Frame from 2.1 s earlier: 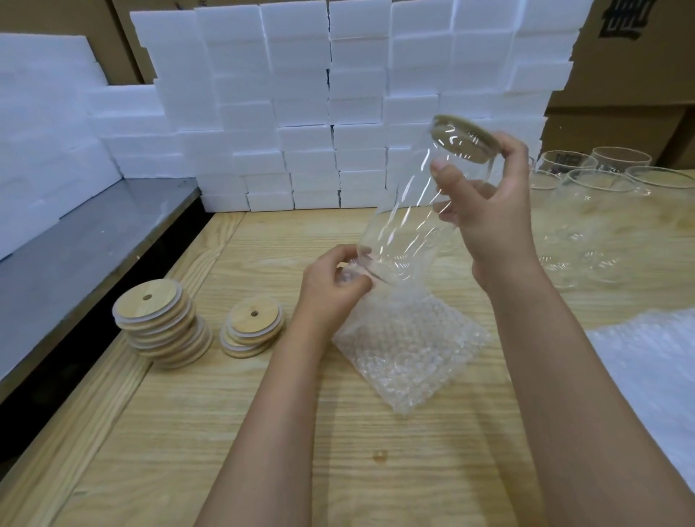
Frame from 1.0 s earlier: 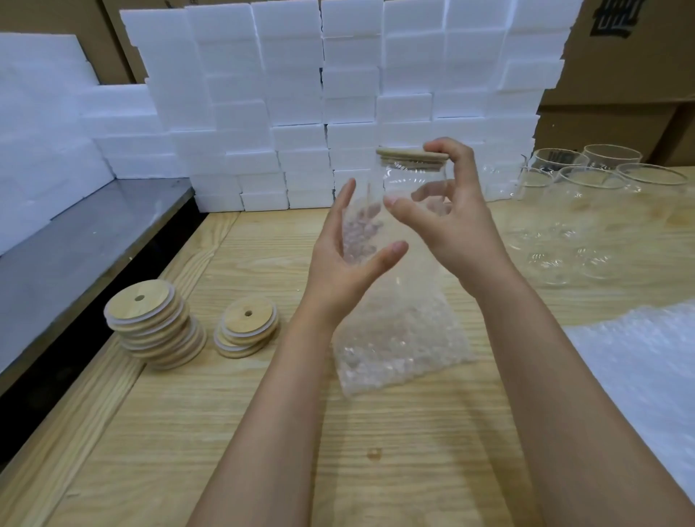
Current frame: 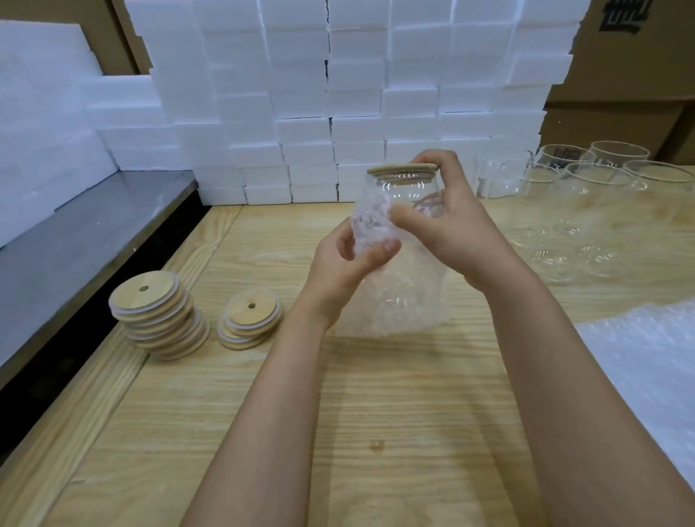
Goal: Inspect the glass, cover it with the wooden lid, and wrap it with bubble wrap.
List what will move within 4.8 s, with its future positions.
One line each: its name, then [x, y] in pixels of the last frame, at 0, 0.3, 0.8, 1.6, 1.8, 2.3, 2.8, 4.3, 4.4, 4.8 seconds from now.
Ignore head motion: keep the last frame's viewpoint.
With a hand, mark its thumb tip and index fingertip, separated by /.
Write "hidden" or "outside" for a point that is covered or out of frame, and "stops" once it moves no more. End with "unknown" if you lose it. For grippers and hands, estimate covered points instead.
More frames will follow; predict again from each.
clear glass with wooden lid: [401, 239] [410, 227] [402, 233] [398, 245] [391, 239] [383, 230] [388, 217] [376, 224] [377, 234] [378, 235]
bubble wrap bag: [393, 263] [402, 251] [395, 246] [400, 241] [393, 237] [385, 224] [386, 208] [369, 204] [370, 216] [374, 222]
left hand: [400, 245]/[390, 221] [401, 290]/[393, 236] [410, 264]/[393, 223] [406, 271]/[397, 242] [402, 266]/[392, 234] [390, 253]/[391, 234] [364, 222]/[340, 206] [353, 221]/[365, 216] [346, 233]/[345, 218] [379, 311]/[372, 335]
right hand: [388, 205]/[408, 163] [403, 190]/[427, 151] [388, 197]/[415, 152] [466, 169]/[474, 109] [409, 195]/[428, 152] [423, 160]/[415, 174] [387, 221]/[393, 202] [361, 264]/[365, 216] [358, 270]/[377, 220] [352, 266]/[385, 224]

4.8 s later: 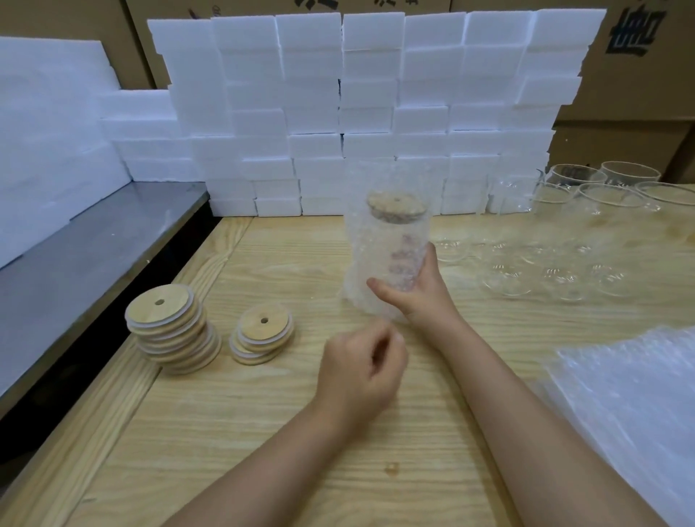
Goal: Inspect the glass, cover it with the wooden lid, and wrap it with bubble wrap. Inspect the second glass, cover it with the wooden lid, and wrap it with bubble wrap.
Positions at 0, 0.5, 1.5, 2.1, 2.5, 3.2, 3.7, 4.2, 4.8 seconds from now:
clear glass with wooden lid: [392, 252] [347, 235] [270, 207] stops
bubble wrap bag: [388, 239] [346, 225] [269, 199] stops
clear drinking glass: [455, 222] [455, 222] [455, 222] [455, 222] [451, 214] [397, 260] [381, 263] [382, 268] [382, 272]

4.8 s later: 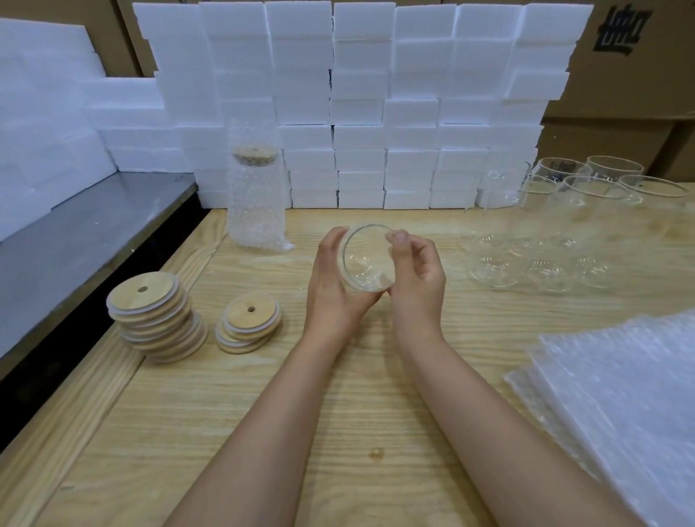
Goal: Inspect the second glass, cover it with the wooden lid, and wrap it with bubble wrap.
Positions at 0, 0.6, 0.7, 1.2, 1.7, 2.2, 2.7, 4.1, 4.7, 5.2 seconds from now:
left hand: [388, 284]/[348, 230] [387, 289]/[350, 232] [386, 287]/[351, 230] [384, 284]/[346, 232] [390, 278]/[343, 227] [393, 288]/[361, 231] [388, 279]/[352, 230] [331, 230]/[358, 236] [348, 237]/[351, 247] [350, 234]/[337, 242]
right hand: [395, 232]/[389, 238] [353, 233]/[394, 230] [367, 222]/[394, 232] [380, 244]/[375, 227] [346, 285]/[371, 223] [353, 230]/[393, 227] [389, 224]/[379, 232] [392, 244]/[369, 265] [386, 244]/[381, 230] [338, 281]/[372, 230]

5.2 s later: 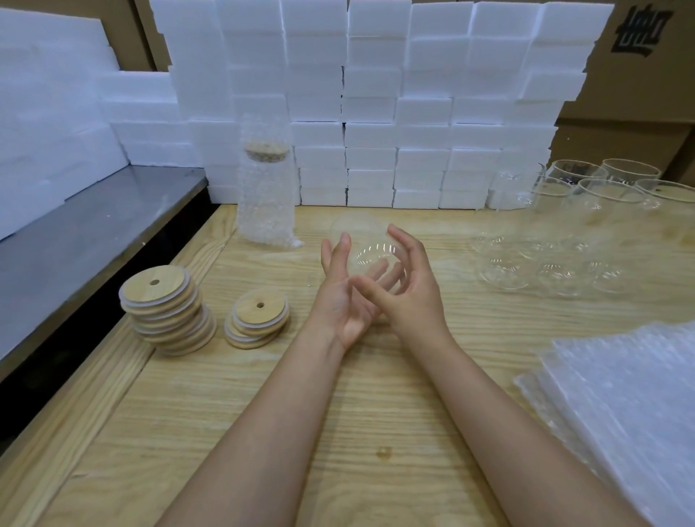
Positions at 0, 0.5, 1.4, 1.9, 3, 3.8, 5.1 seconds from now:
clear drinking glass: [371, 254] [365, 253] [384, 248] [393, 252] [384, 239] [380, 231] [381, 232]
left hand: [361, 233]/[346, 240] [356, 232]/[359, 241] [356, 221]/[404, 239] [364, 231]/[416, 239] [356, 209]/[407, 227] [354, 218]/[360, 217] [338, 227]/[360, 222]
right hand: [348, 280]/[383, 229] [381, 249]/[378, 226] [356, 269]/[394, 216] [424, 230]/[406, 221] [406, 234]/[401, 202] [386, 243]/[408, 232] [398, 254]/[412, 244]

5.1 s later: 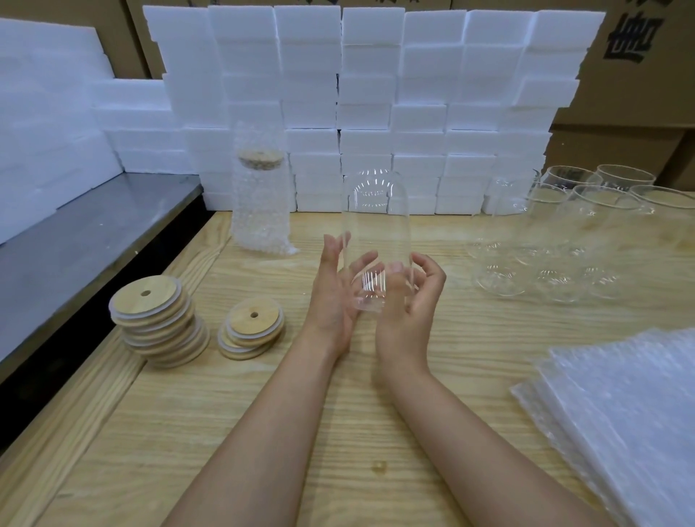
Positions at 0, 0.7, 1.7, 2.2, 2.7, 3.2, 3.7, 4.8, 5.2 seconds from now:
left hand: [332, 236]/[355, 229] [348, 242]/[362, 241] [350, 242]/[367, 237] [363, 243]/[354, 230] [336, 239]/[361, 241] [352, 238]/[356, 236] [341, 237]/[349, 234] [361, 248]/[350, 239] [328, 236]/[347, 236]
right hand: [392, 262]/[407, 252] [389, 257]/[408, 250] [416, 269]/[398, 266] [351, 267]/[402, 242] [411, 258]/[397, 254] [409, 257]/[398, 253] [401, 256]/[404, 240] [355, 267]/[393, 237] [386, 261]/[386, 240]

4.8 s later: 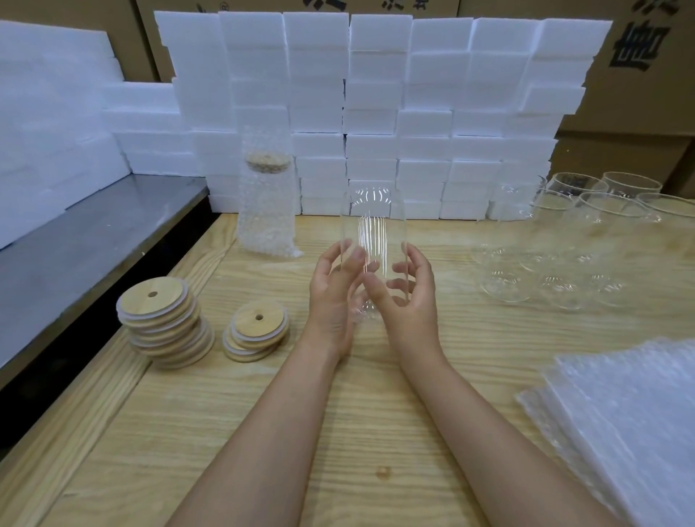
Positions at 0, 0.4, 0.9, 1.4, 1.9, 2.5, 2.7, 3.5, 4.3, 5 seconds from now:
clear drinking glass: [372, 249] [377, 250] [364, 255] [393, 252] [406, 263] [400, 258] [391, 256] [382, 267] [399, 258] [394, 269]
left hand: [367, 252]/[356, 243] [334, 240]/[353, 240] [365, 245]/[355, 231] [409, 285]/[371, 216] [408, 301]/[387, 225] [411, 300]/[379, 224] [408, 298]/[370, 226] [408, 303]/[362, 237] [412, 299]/[374, 225] [396, 291]/[369, 233]
right hand: [361, 271]/[399, 242] [392, 265]/[392, 244] [354, 297]/[380, 246] [350, 308]/[394, 249] [365, 296]/[409, 243] [361, 297]/[406, 238] [362, 297]/[410, 234] [384, 289]/[409, 233] [359, 300]/[409, 237] [382, 289]/[422, 236]

